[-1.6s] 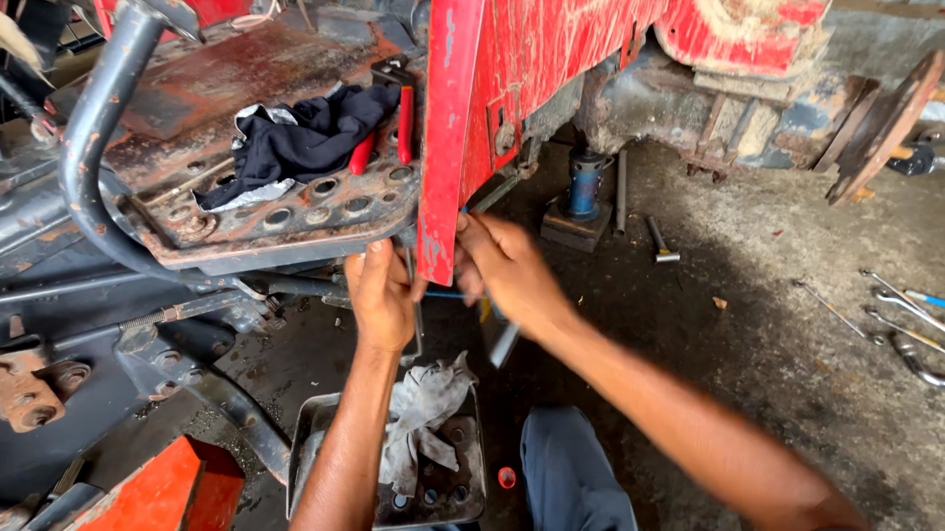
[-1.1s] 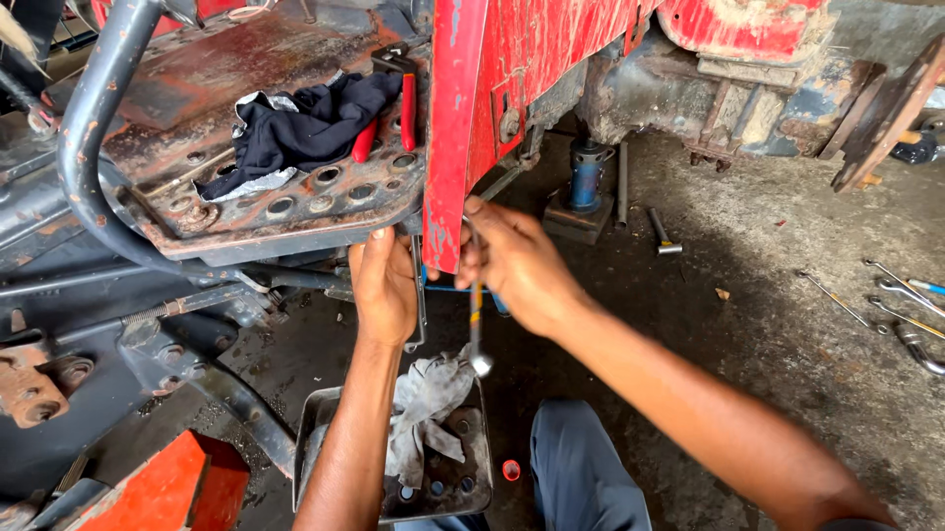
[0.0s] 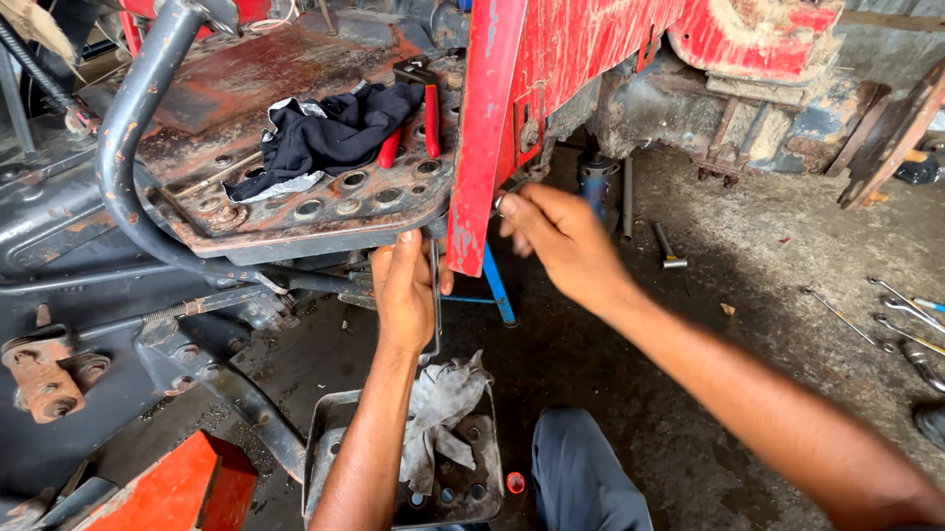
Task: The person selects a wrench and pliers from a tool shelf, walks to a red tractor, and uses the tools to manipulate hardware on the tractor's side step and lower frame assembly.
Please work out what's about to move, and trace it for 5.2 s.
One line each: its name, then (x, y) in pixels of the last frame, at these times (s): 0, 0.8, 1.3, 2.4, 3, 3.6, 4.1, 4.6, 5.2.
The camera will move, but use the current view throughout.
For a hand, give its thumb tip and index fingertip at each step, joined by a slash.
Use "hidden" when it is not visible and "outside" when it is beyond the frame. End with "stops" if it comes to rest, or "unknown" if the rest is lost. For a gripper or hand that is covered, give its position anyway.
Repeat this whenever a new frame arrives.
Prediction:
plain silver ring wrench: (436, 298) (423, 325) hidden hidden (445, 300) (450, 310) (442, 304) (440, 303) (449, 311)
ring wrench with red and yellow band: (502, 205) (501, 222) (499, 277) (500, 210) (503, 207) (535, 273) (524, 219) (531, 227) (545, 267)
left hand: (401, 217)/(434, 233) (437, 239)/(446, 233) (449, 243)/(448, 223) (438, 241)/(440, 213) (438, 246)/(438, 240) (441, 228)/(445, 224) (434, 251)/(449, 226) (432, 220)/(426, 191) (437, 227)/(434, 201)
right hand: (509, 201)/(507, 221) (490, 234)/(493, 227) (496, 212)/(491, 183) (493, 211)/(488, 185) (497, 212)/(497, 195) (496, 217)/(495, 220) (492, 218)/(501, 197) (495, 215)/(509, 200) (486, 212)/(485, 226)

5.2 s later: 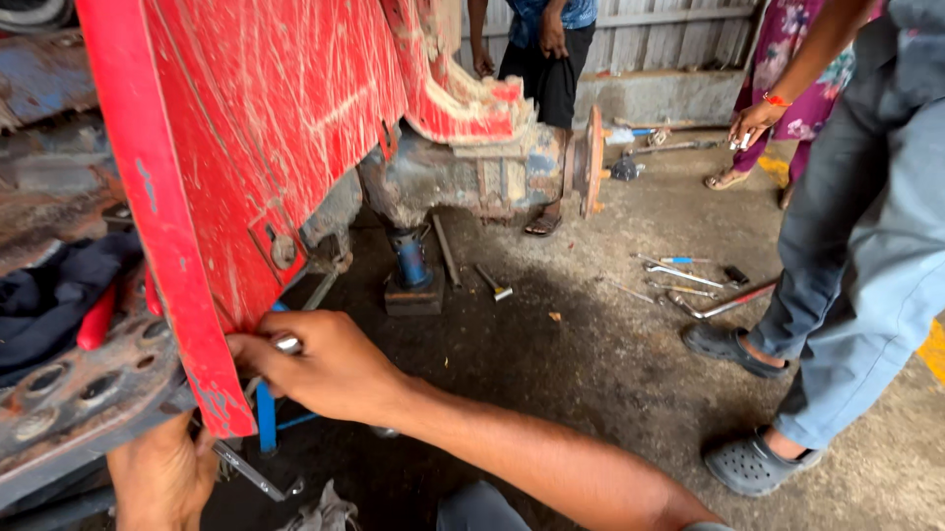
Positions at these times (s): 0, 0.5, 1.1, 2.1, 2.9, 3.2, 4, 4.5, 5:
plain silver ring wrench: (245, 469) (242, 472) (234, 473) (230, 475) (237, 472) (230, 481) (222, 483) (216, 483) (213, 485)
ring wrench with red and yellow band: (328, 381) (289, 357) (304, 386) (291, 366) (351, 425) (350, 419) (286, 373) (281, 379) (329, 418)
left hand: (197, 380)/(184, 352) (196, 379)/(175, 362) (195, 379)/(182, 375) (196, 378)/(188, 367) (197, 373)/(188, 364) (186, 374)/(188, 369) (192, 376)/(199, 377) stops
right hand: (235, 352)/(244, 365) (243, 357)/(250, 354) (240, 364)/(245, 345) (239, 364)/(245, 350) (242, 354)/(251, 360) (241, 353)/(250, 353) (240, 369)/(238, 356) (240, 375)/(219, 367) (239, 372)/(235, 358)

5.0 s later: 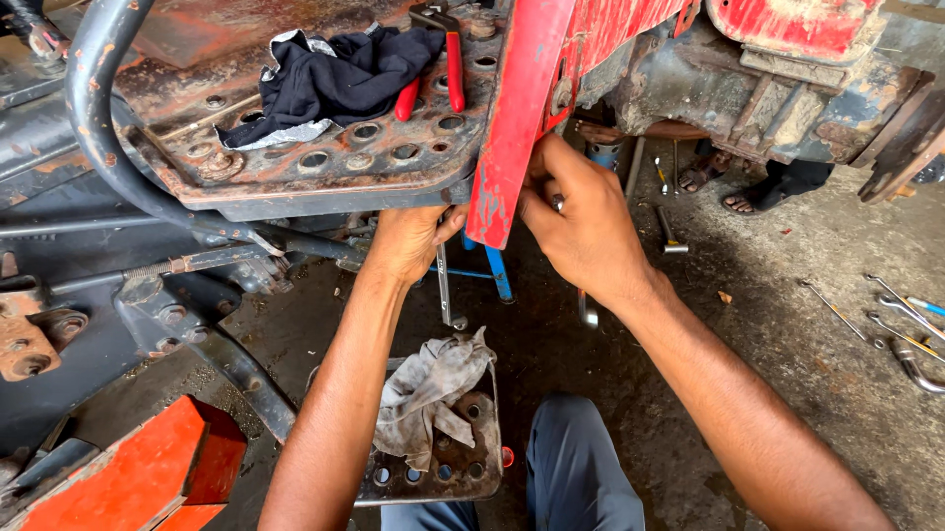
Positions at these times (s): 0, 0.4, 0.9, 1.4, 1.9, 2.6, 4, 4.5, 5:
plain silver ring wrench: (443, 276) (444, 275) (434, 270) (438, 281) (436, 324) (455, 352) stops
ring wrench with red and yellow band: (576, 265) (552, 282) (571, 264) (562, 312) (541, 338) (530, 368) (541, 353) (520, 350) (518, 349)
rusty bolt with nut and washer: hidden hidden hidden (525, 206) (512, 255) (504, 284) (497, 279) stops
left hand: (460, 183)/(460, 183) (459, 180)/(462, 184) (457, 186)/(454, 185) (460, 181)/(457, 184) (476, 245)/(475, 247) (491, 270)/(499, 273) (483, 279)/(491, 270) (478, 273)/(487, 275) (474, 273)/(484, 273)
right hand: (518, 188)/(521, 173) (512, 185)/(516, 157) (516, 186)/(521, 156) (533, 220)/(528, 210) (526, 257)/(517, 251) (521, 285)/(521, 290) (504, 281)/(510, 280) (497, 288)/(509, 280) (494, 289)/(508, 283)

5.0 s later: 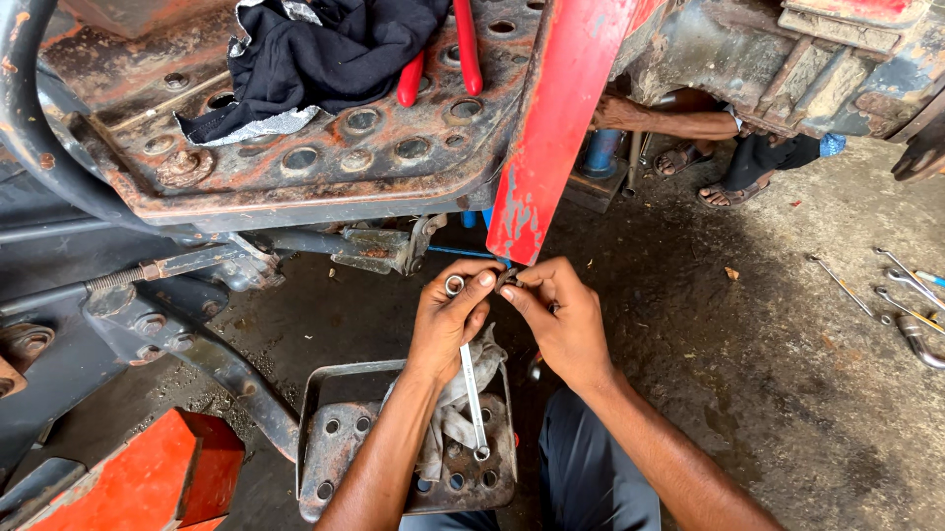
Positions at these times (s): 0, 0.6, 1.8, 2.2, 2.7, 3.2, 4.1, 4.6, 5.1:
plain silver ring wrench: (468, 370) (468, 372) (470, 378) (465, 381) (467, 390) (469, 389) (495, 364) (505, 305) (530, 299)
ring wrench with red and yellow band: (537, 358) (553, 372) (567, 366) (565, 373) (534, 370) (576, 342) (601, 325) (558, 354) (597, 335)
rusty bolt with nut and washer: (506, 279) (506, 282) (512, 281) (511, 284) (277, 207) (282, 182) (289, 148) stops
left hand: (487, 274)/(498, 273) (491, 282)/(500, 269) (497, 283)/(497, 274) (487, 289)/(495, 270) (476, 279)/(477, 286) (475, 279)/(483, 272) (493, 280)/(498, 253) (481, 234)/(486, 202) (488, 238)/(487, 217)
right hand: (509, 291)/(525, 284) (517, 278)/(515, 293) (521, 277)/(525, 299) (527, 280)/(530, 301) (225, 206)/(302, 226) (201, 141)/(277, 100) (600, 328)/(580, 316) (553, 349)/(532, 350) (576, 348)/(563, 327)

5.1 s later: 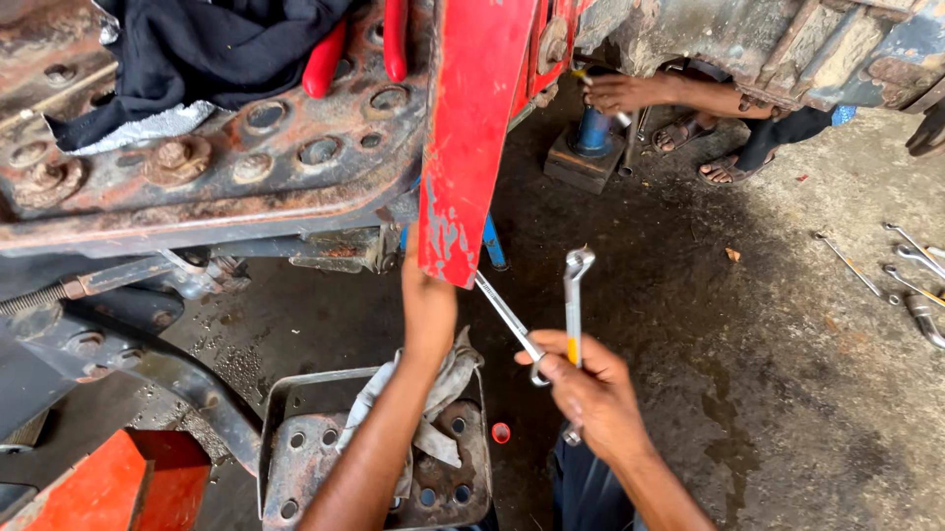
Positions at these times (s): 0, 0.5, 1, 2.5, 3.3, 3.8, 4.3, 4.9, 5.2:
plain silver ring wrench: (501, 308) (503, 246) hidden hidden hidden hidden hidden hidden hidden
ring wrench with red and yellow band: (573, 347) (601, 306) (480, 400) (535, 298) (611, 276) (547, 215) (494, 207) (503, 209) (510, 215)
left hand: (451, 242)/(452, 218) (499, 258)/(507, 242) (485, 162)/(491, 143) (517, 159)/(521, 133) (515, 150)/(511, 116) (504, 135)/(499, 98) (491, 145)/(483, 106) (506, 119)/(491, 73) (516, 171)/(502, 124)
right hand: (550, 361)/(537, 337) (578, 308)/(567, 283) (464, 407)/(456, 393) (546, 282)/(531, 231) (591, 261)/(572, 215) (566, 229)/(520, 209) (496, 211)/(456, 219) (452, 256)/(450, 214) (452, 282)/(455, 243)

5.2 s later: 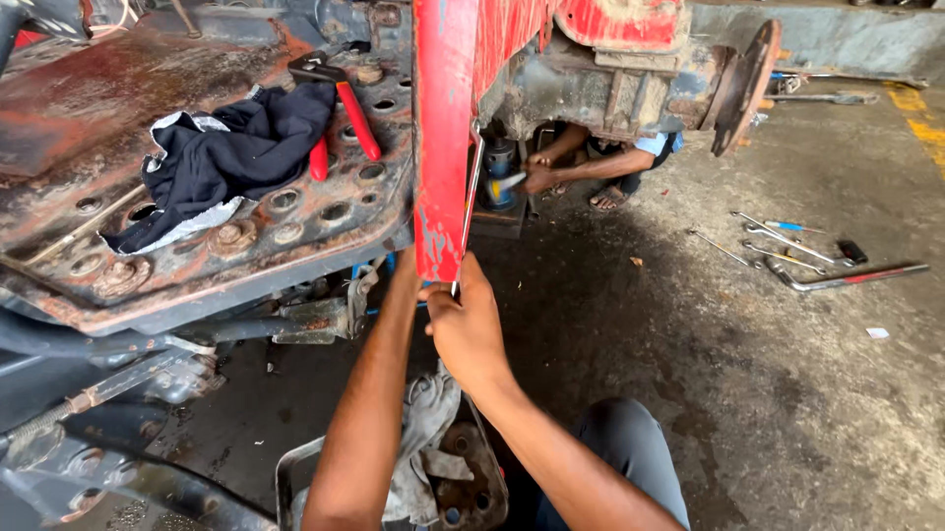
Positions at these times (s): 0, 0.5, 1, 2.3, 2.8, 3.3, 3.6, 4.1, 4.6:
ring wrench with red and yellow band: (467, 236) (498, 196) (516, 112) outside (490, 4) (484, 23) (479, 19) (480, 51) (484, 57)
left hand: (453, 219)/(433, 188) (435, 228)/(409, 199) unknown
right hand: (437, 295)/(432, 266) (494, 233)/(494, 216) (552, 75)/(544, 64) outside outside outside outside (491, 20)/outside (502, 83)/(467, 31)

